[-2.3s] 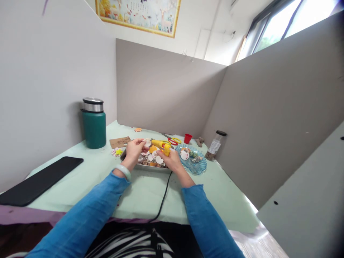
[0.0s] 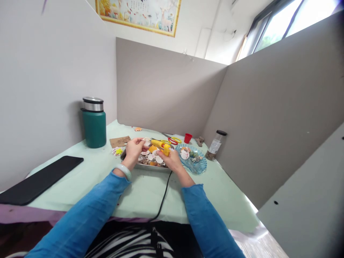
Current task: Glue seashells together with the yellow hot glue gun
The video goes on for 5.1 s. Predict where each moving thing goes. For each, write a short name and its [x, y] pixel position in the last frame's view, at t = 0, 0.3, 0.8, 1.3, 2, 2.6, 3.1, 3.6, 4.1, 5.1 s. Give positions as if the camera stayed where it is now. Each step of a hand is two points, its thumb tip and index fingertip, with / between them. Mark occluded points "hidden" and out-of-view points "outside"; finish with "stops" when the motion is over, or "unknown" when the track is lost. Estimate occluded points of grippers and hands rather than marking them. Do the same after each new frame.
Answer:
left hand: [147, 140]/[145, 140] [147, 141]/[146, 140] [146, 141]/[145, 140] [147, 141]/[146, 140] [147, 141]/[146, 141] [146, 141]/[146, 141] [147, 141]/[146, 140] [147, 141]/[146, 142] [150, 143]/[149, 143] [154, 142]/[151, 143]

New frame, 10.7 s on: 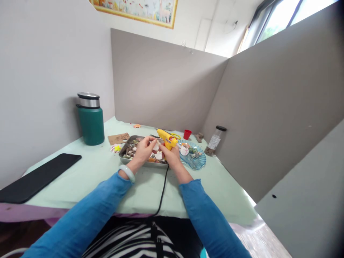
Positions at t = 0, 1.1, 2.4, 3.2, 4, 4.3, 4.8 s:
white seashell craft piece: [156, 146] [158, 145] [159, 146] [153, 142] [151, 141] stops
left hand: [158, 140]/[157, 141] [161, 142]/[158, 145] [161, 143]/[158, 146] [154, 138]/[153, 141] [152, 137]/[151, 140] stops

